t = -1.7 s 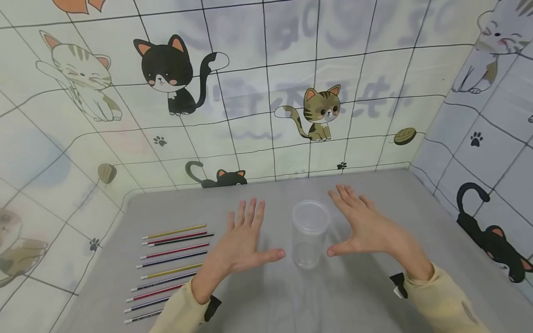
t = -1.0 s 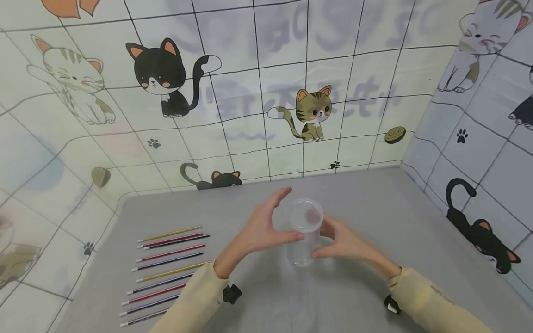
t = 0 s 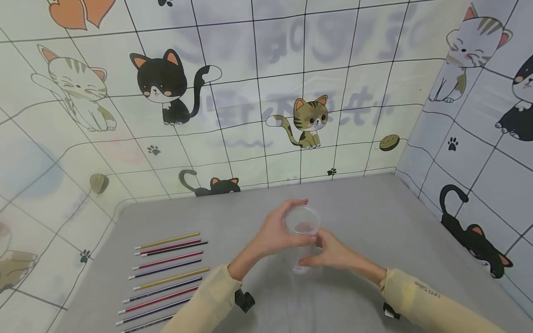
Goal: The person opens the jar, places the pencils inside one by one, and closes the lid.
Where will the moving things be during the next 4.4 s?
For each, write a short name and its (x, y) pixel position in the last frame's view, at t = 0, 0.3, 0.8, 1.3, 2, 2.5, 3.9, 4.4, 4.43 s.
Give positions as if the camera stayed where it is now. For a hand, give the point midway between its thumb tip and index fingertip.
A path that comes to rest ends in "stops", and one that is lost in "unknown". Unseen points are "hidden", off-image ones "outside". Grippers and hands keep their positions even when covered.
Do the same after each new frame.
left hand: (314, 220) (313, 218) (302, 216) (305, 219) (304, 221) stops

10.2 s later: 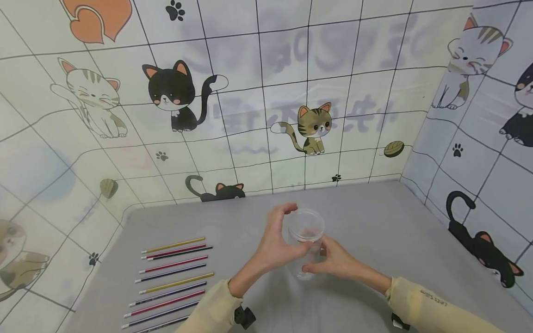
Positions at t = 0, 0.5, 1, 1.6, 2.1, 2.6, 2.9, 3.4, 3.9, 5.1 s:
clear round plastic lid: (306, 225) (307, 224) (304, 222) (272, 223) (261, 235) (266, 249) (267, 258) stops
left hand: (308, 225) (309, 225) (308, 223) (277, 223) (266, 236) (271, 249) (272, 256) (273, 261) (272, 265) (206, 293)

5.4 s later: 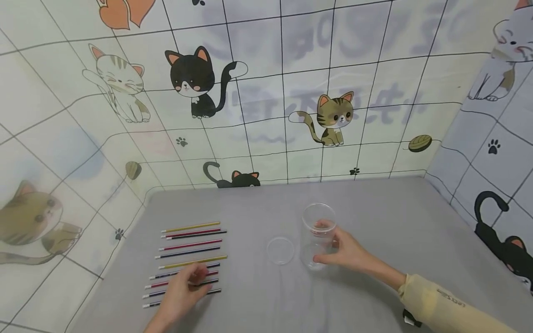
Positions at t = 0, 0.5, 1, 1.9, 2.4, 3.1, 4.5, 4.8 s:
black pencil: (182, 299) (182, 299) (182, 299) (182, 300) (181, 302) (182, 296) (233, 239) (252, 225)
left hand: (214, 282) (214, 288) (214, 291) (213, 298) (212, 298) (207, 288) (247, 216) (264, 200)

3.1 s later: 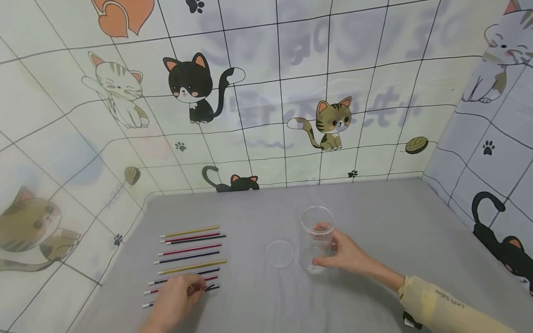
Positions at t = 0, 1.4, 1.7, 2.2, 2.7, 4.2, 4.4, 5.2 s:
black pencil: (181, 301) (232, 242) (250, 228) (276, 199) (298, 178) (306, 225) (305, 225) (315, 241)
left hand: (207, 293) (246, 220) (262, 203) (283, 170) (303, 150) (310, 202) (308, 203) (290, 216)

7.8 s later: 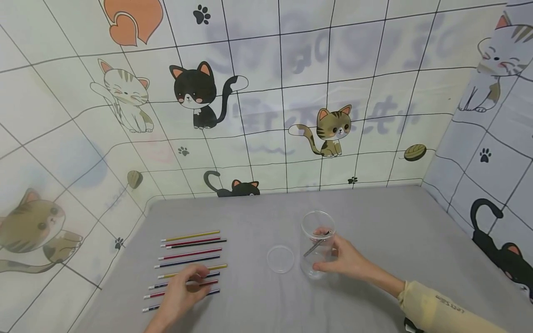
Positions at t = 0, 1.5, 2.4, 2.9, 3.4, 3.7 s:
dark blue pencil: (182, 301) (181, 301) (179, 303) (184, 275) (204, 260) (227, 242)
left hand: (213, 282) (214, 291) (214, 291) (214, 263) (234, 237) (255, 218)

